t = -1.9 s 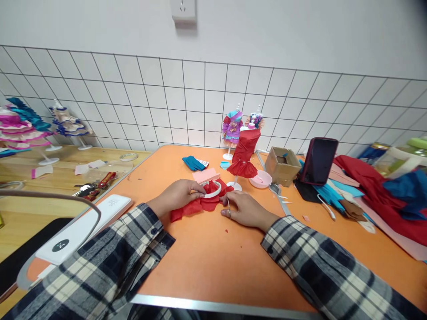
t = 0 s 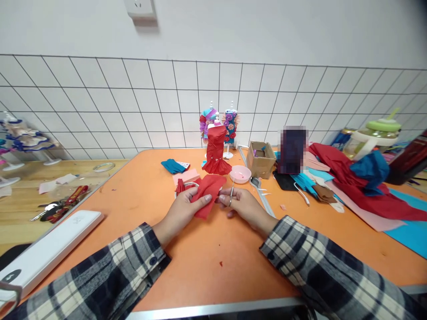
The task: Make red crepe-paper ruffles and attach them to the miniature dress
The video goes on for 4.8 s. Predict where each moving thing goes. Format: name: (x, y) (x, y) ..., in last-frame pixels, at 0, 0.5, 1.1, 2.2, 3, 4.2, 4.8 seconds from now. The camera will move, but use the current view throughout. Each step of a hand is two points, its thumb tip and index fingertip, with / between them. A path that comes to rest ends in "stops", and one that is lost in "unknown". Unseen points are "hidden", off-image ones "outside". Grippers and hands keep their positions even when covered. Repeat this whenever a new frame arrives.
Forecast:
red crepe-paper piece: (208, 194) (214, 189) (212, 210) (222, 197) (216, 197) (201, 203) (204, 206)
small metal scissors: (231, 196) (236, 191) (229, 200) (240, 188) (236, 190) (222, 218) (222, 218)
left hand: (212, 195)/(214, 191) (209, 192)/(209, 195) (214, 201)/(213, 202) (214, 202)/(210, 201) (214, 200)/(210, 190) (207, 200)/(207, 195) (211, 204)/(210, 202)
right hand: (219, 197)/(219, 196) (224, 190)/(225, 178) (215, 205)/(216, 201) (229, 187)/(233, 186) (223, 196)/(226, 194) (227, 225)/(215, 245) (225, 225)/(214, 242)

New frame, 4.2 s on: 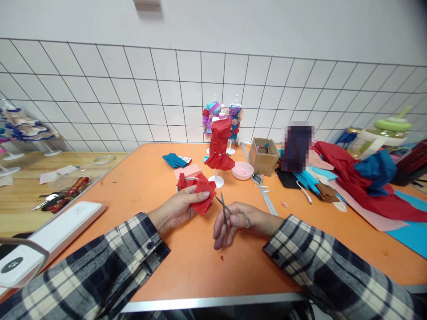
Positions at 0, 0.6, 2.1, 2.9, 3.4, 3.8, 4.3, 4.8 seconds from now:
red crepe-paper piece: (204, 197) (206, 201) (201, 210) (203, 216) (202, 218) (204, 213) (204, 217) (206, 212)
left hand: (210, 194)/(209, 190) (214, 199)/(212, 197) (214, 202)/(211, 203) (216, 206)/(212, 209) (217, 208)/(213, 210) (216, 206)/(212, 210) (217, 211)/(214, 215) (217, 203)/(215, 205)
right hand: (230, 220)/(217, 240) (228, 220)/(216, 237) (224, 232)/(218, 244) (226, 227)/(213, 244) (226, 230)/(218, 246) (224, 225)/(214, 240) (227, 227)/(215, 244) (227, 223)/(214, 239)

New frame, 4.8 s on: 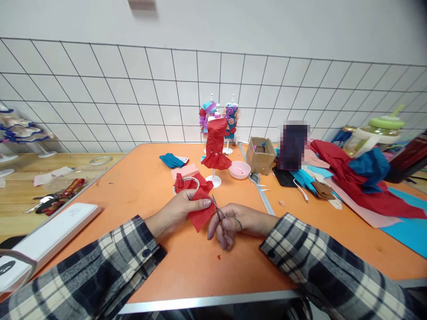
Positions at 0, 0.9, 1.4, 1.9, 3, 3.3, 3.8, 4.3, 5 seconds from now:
red crepe-paper piece: (202, 212) (201, 210) (202, 214) (202, 217) (202, 219) (202, 221) stops
left hand: (213, 203)/(211, 205) (211, 201)/(213, 200) (212, 204)/(214, 205) (214, 207)/(215, 209) (215, 204)/(216, 208) (216, 208)/(217, 212) (216, 209)/(216, 216) (218, 216)/(214, 223) (218, 214)/(215, 223)

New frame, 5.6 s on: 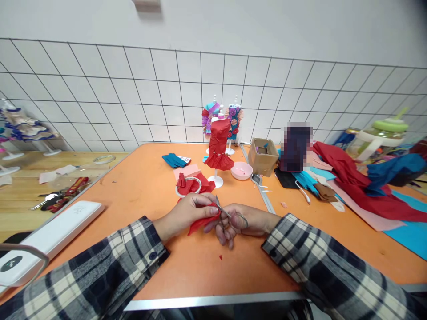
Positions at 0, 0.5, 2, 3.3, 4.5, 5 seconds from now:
red crepe-paper piece: (204, 220) (201, 198) (204, 206) (210, 198) (195, 181) (195, 181)
small metal scissors: (224, 215) (237, 195) (233, 198) hidden (230, 192) (231, 190)
left hand: (220, 209)/(216, 218) (208, 187)/(208, 192) (213, 201)/(208, 197) (189, 193)/(191, 187) unknown
right hand: (237, 220)/(213, 236) (231, 206)/(233, 199) (230, 216)/(235, 203) (210, 189)/(214, 191) (231, 183)/(228, 184) (264, 181)/(264, 184)

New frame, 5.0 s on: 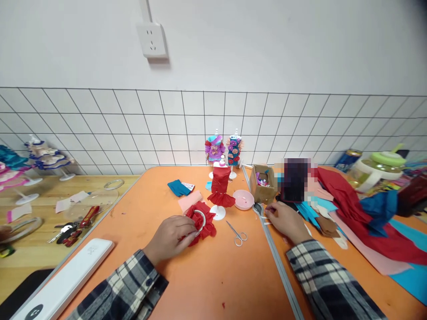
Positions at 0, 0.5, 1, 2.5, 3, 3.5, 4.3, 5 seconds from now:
short white tape strip: (266, 218) (256, 209) (228, 244) (222, 248) (220, 249) (220, 249) (233, 240) (225, 243)
left hand: (195, 232)/(197, 233) (199, 237)/(201, 240) (222, 246)/(226, 255) (218, 242)/(221, 249) (215, 243)/(217, 249) (215, 246)/(217, 253) (221, 249)/(224, 246) (222, 251)/(221, 257)
right hand: (267, 212)/(267, 213) (258, 214)/(257, 216) (236, 246)/(229, 246) (238, 255)/(228, 256) (238, 255)/(228, 257) (238, 254)/(229, 256) (230, 239)/(232, 243) (232, 238)/(233, 240)

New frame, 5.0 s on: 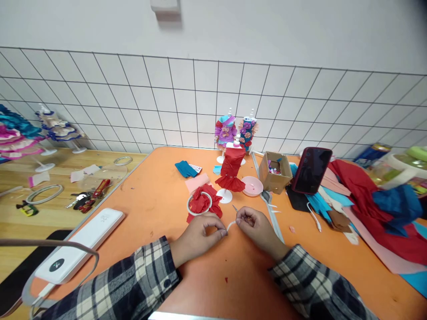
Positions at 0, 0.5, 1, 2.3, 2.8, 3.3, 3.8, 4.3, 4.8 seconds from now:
left hand: (227, 231)/(226, 237) (230, 236)/(226, 241) (230, 237)/(232, 241) (226, 228)/(227, 225) (225, 223)/(225, 227) (227, 227)/(228, 228) (223, 229)/(228, 232) (226, 230)/(228, 234) (223, 225)/(224, 231)
right hand: (237, 221)/(238, 223) (234, 223)/(236, 225) (234, 221)/(235, 223) (235, 217)/(236, 219) (235, 223)/(229, 222) (231, 225)/(227, 226) (231, 227)/(229, 229) (238, 214)/(233, 210) (236, 222)/(234, 224)

